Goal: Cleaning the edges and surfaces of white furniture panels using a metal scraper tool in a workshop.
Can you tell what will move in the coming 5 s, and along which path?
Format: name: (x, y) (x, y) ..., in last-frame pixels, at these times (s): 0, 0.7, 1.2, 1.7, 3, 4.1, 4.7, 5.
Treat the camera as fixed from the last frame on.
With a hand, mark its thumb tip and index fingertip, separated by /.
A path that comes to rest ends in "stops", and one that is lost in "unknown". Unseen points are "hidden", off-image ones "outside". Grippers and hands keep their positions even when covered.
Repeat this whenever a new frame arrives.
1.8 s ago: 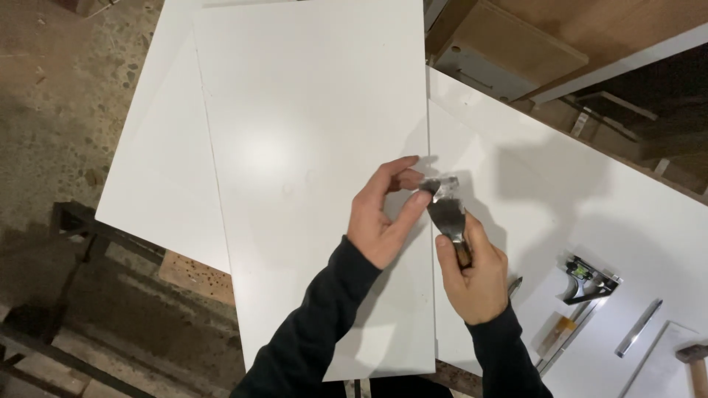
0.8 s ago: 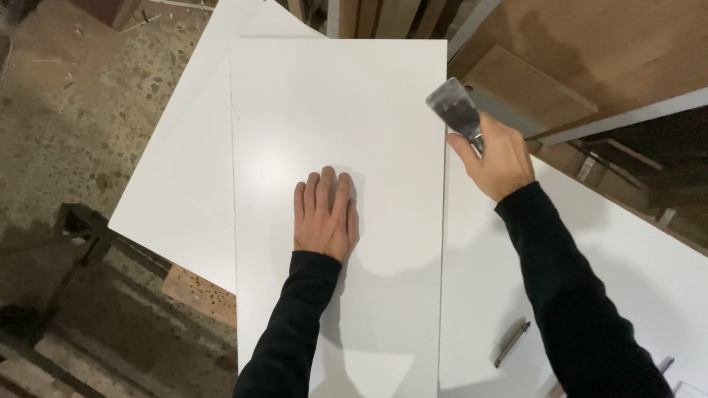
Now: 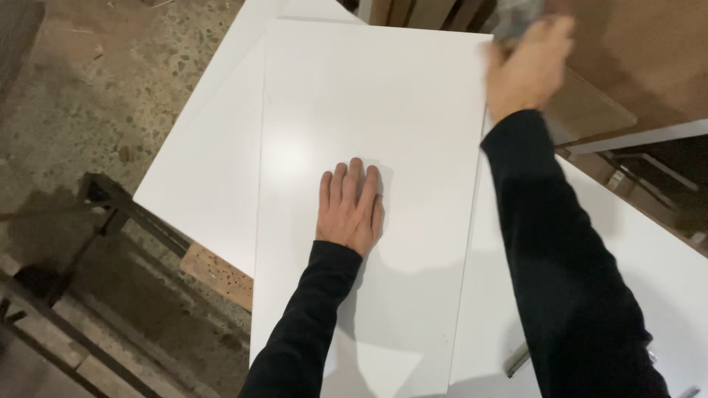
metal scraper: (513, 24) (363, 248) (250, 249) (239, 222) (240, 143) (256, 230) (246, 66) (246, 78)
large white rectangular panel: (365, 210) (365, 210) (357, 227) (357, 225) (353, 239) (336, 241) (346, 244) (348, 243)
left hand: (375, 198)/(370, 168) (315, 234)/(308, 214) (250, 298)/(249, 281) (254, 293)/(254, 279) (256, 295)/(254, 284) (230, 258)/(228, 243) (245, 282)/(244, 258) (248, 279)/(245, 254)
right hand: (486, 49)/(531, 27) (360, 273)/(378, 233) (239, 278)/(257, 241) (231, 244)/(248, 215) (235, 159)/(243, 129) (250, 258)/(263, 225) (239, 102)/(253, 72) (241, 107)/(246, 78)

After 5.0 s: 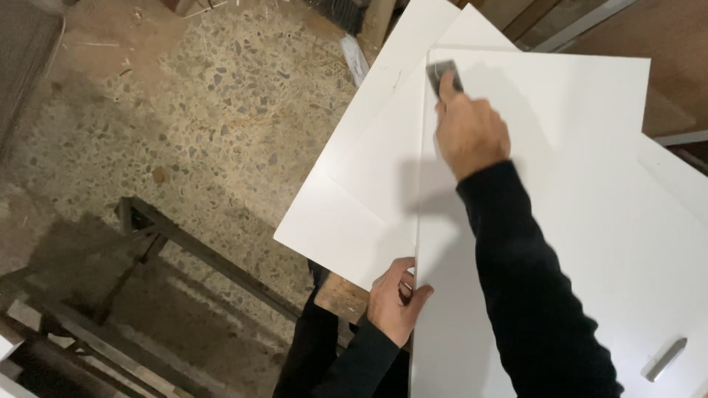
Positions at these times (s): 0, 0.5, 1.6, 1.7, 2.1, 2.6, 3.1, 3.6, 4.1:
metal scraper: (447, 83) (433, 103) (425, 299) (409, 336) outside (387, 383) (385, 346) (380, 307) (387, 322)
large white rectangular panel: (524, 243) (521, 237) (483, 236) (478, 229) (477, 250) (482, 269) (479, 264) (479, 244) (480, 225)
left hand: (428, 288)/(417, 264) (433, 289)/(420, 264) (385, 341)/(362, 318) (382, 367)/(362, 345) outside/(379, 387) outside/(379, 394) outside/(383, 395) outside/(385, 392) outside/(386, 383)
right hand: (435, 112)/(442, 84) (429, 126)/(437, 95) (429, 330)/(427, 289) (412, 363)/(406, 322) outside/(378, 389) outside/(386, 368) (377, 364)/(385, 330) (374, 325)/(380, 294) (381, 335)/(383, 303)

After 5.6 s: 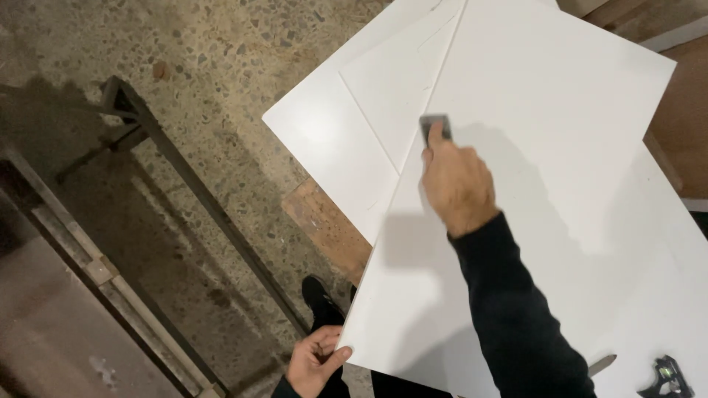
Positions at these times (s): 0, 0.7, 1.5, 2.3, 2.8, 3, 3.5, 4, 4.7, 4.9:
metal scraper: (437, 135) (466, 42) (475, 51) outside (402, 340) (373, 387) outside outside outside outside
large white rectangular panel: (503, 210) (500, 207) (506, 213) (498, 207) (493, 220) (481, 245) (468, 269) (467, 257) (480, 250) (480, 242)
left hand: (344, 343)/(350, 328) (344, 345)/(347, 328) (345, 350)/(348, 335) (344, 353)/(347, 337) (355, 367)/(354, 351) (369, 383)/(368, 359) (364, 377)/(368, 375) (357, 360)/(367, 352) (371, 358)/(372, 360) (377, 355)/(375, 352)
right hand: (427, 147)/(440, 123) (453, 57)/(466, 52) (468, 61)/(476, 63) (487, 4)/(491, 3) (408, 367)/(401, 321) outside/(370, 369) outside/(345, 392) outside outside/(350, 381) outside/(345, 395)

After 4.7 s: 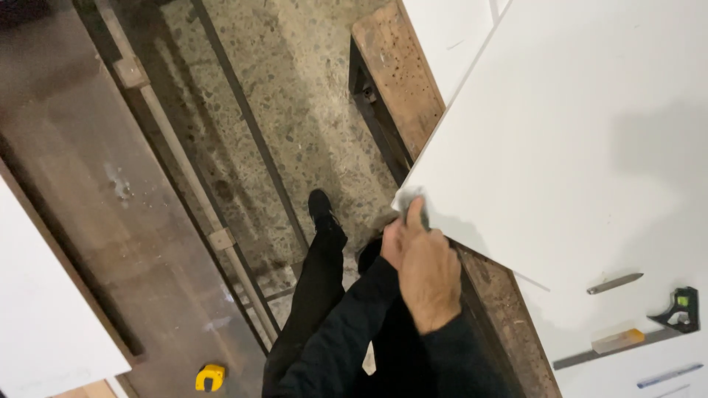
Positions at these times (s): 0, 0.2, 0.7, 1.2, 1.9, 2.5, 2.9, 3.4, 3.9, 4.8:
metal scraper: (414, 211) (403, 220) (415, 215) (434, 174) (443, 218) (542, 283) (513, 258) (494, 252) (461, 229) (587, 334)
large white rectangular panel: (592, 94) (591, 89) (605, 88) (606, 86) (595, 96) (587, 106) (582, 108) (580, 106) (585, 117) (592, 127)
left hand: (415, 225)/(414, 229) (419, 227)/(419, 222) (433, 226)/(432, 223) (434, 240)/(430, 225) (438, 238)/(435, 217) (392, 208)/(397, 195) (405, 179)/(407, 171) (407, 177)/(407, 172) (412, 176)/(413, 173) (447, 230)/(445, 189)
right hand: (392, 225)/(417, 198) (389, 232)/(412, 205) (407, 228)/(423, 196) (417, 190)/(438, 163) (439, 244)/(452, 201) (538, 309)/(552, 269) (514, 281)/(511, 241) (497, 272)/(491, 234) (462, 244)/(468, 212) (570, 345)/(601, 321)

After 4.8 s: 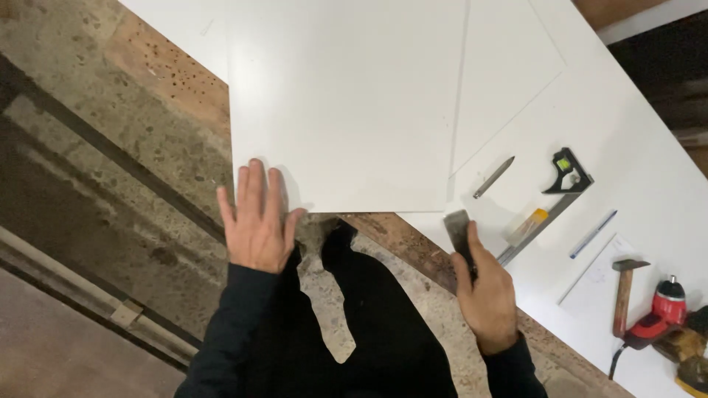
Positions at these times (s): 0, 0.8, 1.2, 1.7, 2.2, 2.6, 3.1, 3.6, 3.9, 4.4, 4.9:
metal scraper: (462, 239) (450, 263) (394, 222) (402, 205) (404, 193) (420, 201) (419, 203) (363, 198) (379, 198) (451, 212) (444, 138)
large white rectangular panel: (345, 50) (358, 21) outside outside outside stops
left hand: (297, 206)/(266, 170) (387, 150)/(400, 107) (400, 105)/(419, 58) (405, 104)/(426, 57) (406, 101)/(425, 51) (403, 105)/(423, 55) (404, 105)/(426, 57) (403, 107)/(424, 57) (400, 106)/(420, 57) (400, 105)/(419, 54) (406, 103)/(427, 51)
right hand: (452, 257)/(470, 221) (441, 277)/(463, 253) (376, 236)/(397, 220) (385, 203)/(409, 198) (389, 191)/(411, 186) (410, 197)/(431, 198) (395, 198)/(419, 194) (356, 205)/(383, 200) (371, 203)/(395, 196) (427, 210)/(450, 213) (424, 159)/(441, 138)

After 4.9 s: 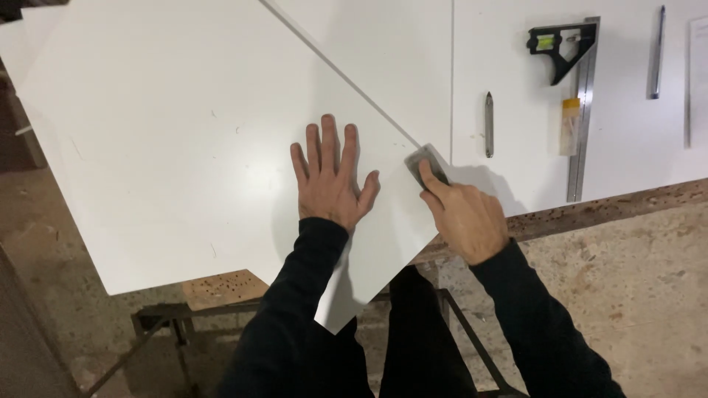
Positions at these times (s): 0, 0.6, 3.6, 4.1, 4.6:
metal scraper: (428, 170) (441, 182) hidden hidden hidden
left hand: (373, 173)/(349, 125) (369, 170)/(342, 119) (148, 168)/(117, 146) (108, 119)/(61, 82) (94, 256)/(47, 258)

